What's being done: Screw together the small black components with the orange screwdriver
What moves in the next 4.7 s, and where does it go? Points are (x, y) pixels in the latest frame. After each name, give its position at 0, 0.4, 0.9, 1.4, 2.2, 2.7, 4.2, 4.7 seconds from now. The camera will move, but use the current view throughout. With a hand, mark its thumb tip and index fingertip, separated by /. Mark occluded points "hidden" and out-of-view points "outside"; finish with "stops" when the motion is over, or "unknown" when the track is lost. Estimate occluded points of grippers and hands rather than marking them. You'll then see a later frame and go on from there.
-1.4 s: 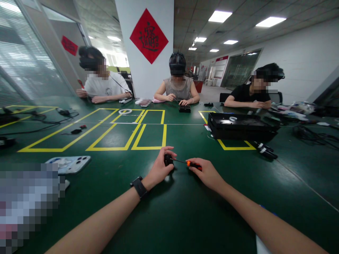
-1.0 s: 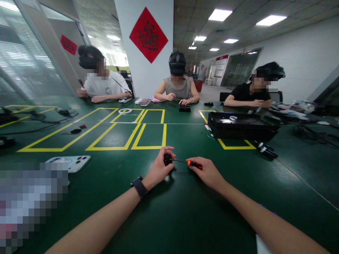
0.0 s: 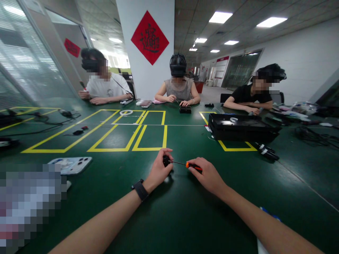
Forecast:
orange and black screwdriver: (190, 165) (195, 167) (194, 172) (195, 173) (195, 173) (189, 164) stops
left hand: (170, 165)/(173, 152) (172, 165)/(174, 153) (173, 167)/(176, 155) (173, 167)/(175, 155) (172, 168)/(176, 155) (169, 162)/(169, 151) (173, 158)/(173, 162) (174, 157)/(175, 159)
right hand: (191, 168)/(187, 164) (193, 170)/(193, 169) (191, 173)/(191, 171) (192, 174)/(191, 172) (192, 175)/(191, 172) (194, 166)/(188, 162) (193, 164)/(187, 166) (194, 163)/(187, 162)

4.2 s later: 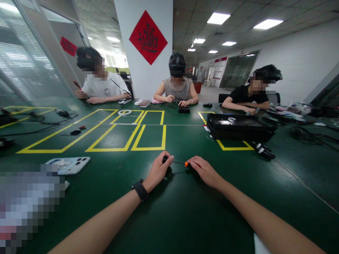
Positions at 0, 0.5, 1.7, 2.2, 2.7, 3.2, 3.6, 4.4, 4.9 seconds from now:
left hand: (173, 157)/(172, 161) (173, 157)/(174, 158) (177, 163)/(173, 158) stops

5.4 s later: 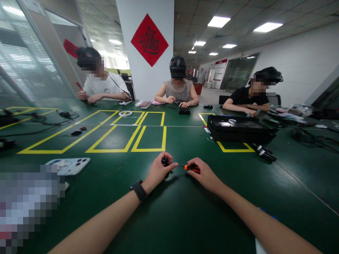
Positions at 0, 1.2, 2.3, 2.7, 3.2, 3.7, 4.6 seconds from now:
left hand: (178, 165)/(173, 160) (173, 158)/(173, 161) (177, 166)/(173, 159) stops

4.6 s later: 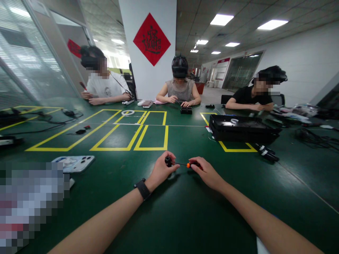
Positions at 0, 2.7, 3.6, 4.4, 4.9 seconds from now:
right hand: (193, 165)/(189, 163) outside (204, 161)/(198, 167) (193, 168)/(190, 161) (193, 169)/(191, 165)

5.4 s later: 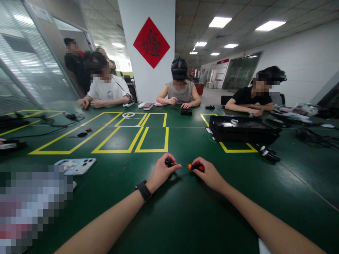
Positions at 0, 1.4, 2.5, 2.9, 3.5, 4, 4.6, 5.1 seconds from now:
orange and black screwdriver: (191, 167) (191, 167) (193, 170) (210, 175) (210, 175) (197, 176) (197, 176) (194, 182)
small black component: (168, 162) (169, 163) (177, 172) (183, 178) (203, 161) (199, 165) (203, 161) (277, 160)
left hand: (181, 165)/(175, 162) (181, 166)/(176, 161) (187, 177)/(184, 169) (193, 202)/(185, 158) (188, 175)/(184, 171) (188, 171)/(186, 173) (191, 175)/(192, 176) (186, 170)/(188, 172)
right hand: (195, 170)/(193, 166) (195, 170)/(192, 166) (196, 172)/(196, 170) (183, 184)/(179, 172) (201, 156)/(200, 154) (202, 159)/(197, 155) (203, 164)/(199, 157) (278, 162)/(276, 159)

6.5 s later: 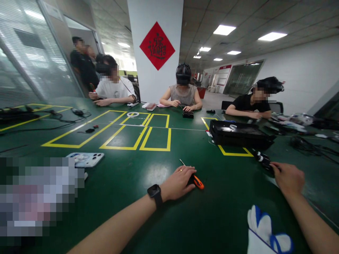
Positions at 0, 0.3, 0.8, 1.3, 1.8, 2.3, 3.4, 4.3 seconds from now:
orange and black screwdriver: (195, 179) (195, 179) (195, 179) (195, 179) (195, 179) (195, 179) hidden (188, 169)
small black component: (269, 168) (268, 165) (270, 168) (273, 169) (267, 165) (261, 155) hidden (150, 151)
bunch of black components with white labels: (262, 158) (262, 158) (262, 158) (262, 158) (262, 158) (258, 152) (141, 143) (148, 145)
left hand: (196, 187)/(199, 172) (196, 186)/(199, 173) (195, 185)/(199, 174) (195, 186)/(199, 174) (196, 186)/(199, 174) (195, 185)/(199, 174) (194, 194)/(202, 176) (153, 152)/(148, 147)
right hand: (274, 166)/(274, 165) (272, 166)/(269, 164) (268, 169)/(268, 166) (267, 170)/(269, 165) (266, 168)/(264, 161) (256, 158)/(260, 149) (136, 144)/(139, 136) (188, 171)/(190, 171)

